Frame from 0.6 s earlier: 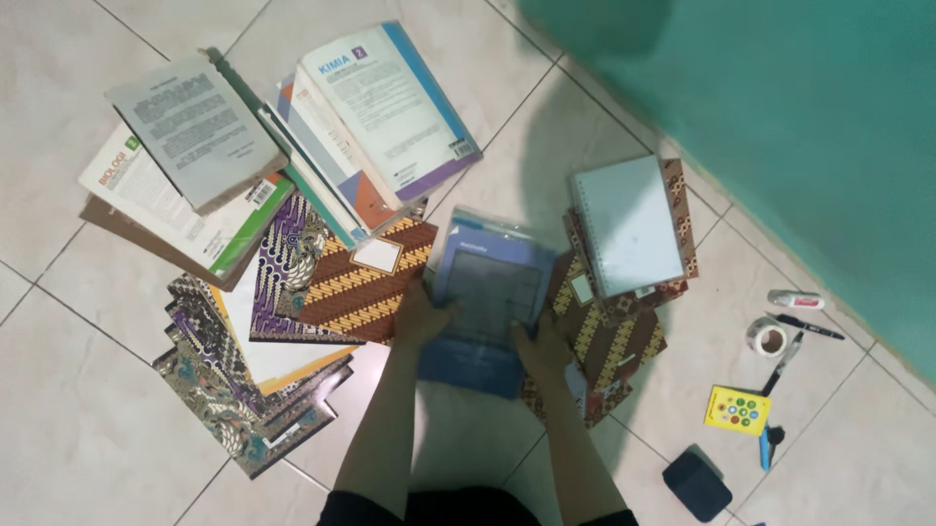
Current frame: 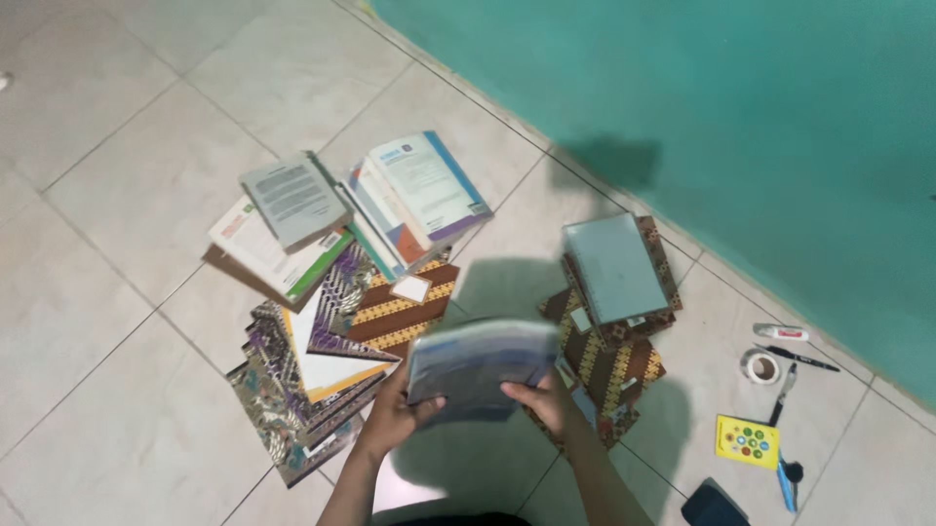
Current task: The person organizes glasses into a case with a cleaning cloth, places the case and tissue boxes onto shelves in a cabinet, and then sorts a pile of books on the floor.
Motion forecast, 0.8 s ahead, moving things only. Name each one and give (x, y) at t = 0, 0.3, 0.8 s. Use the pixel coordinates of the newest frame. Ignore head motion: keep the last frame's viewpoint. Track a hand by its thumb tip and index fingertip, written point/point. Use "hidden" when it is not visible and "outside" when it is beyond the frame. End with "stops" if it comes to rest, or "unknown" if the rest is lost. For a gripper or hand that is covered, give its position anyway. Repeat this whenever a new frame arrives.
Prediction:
stack of books with blue cover: (480, 368) (457, 392) outside
left hand: (440, 404)/(427, 355) (424, 413)/(405, 371) outside
right hand: (508, 386)/(511, 357) (501, 397)/(495, 373) outside/(445, 478)

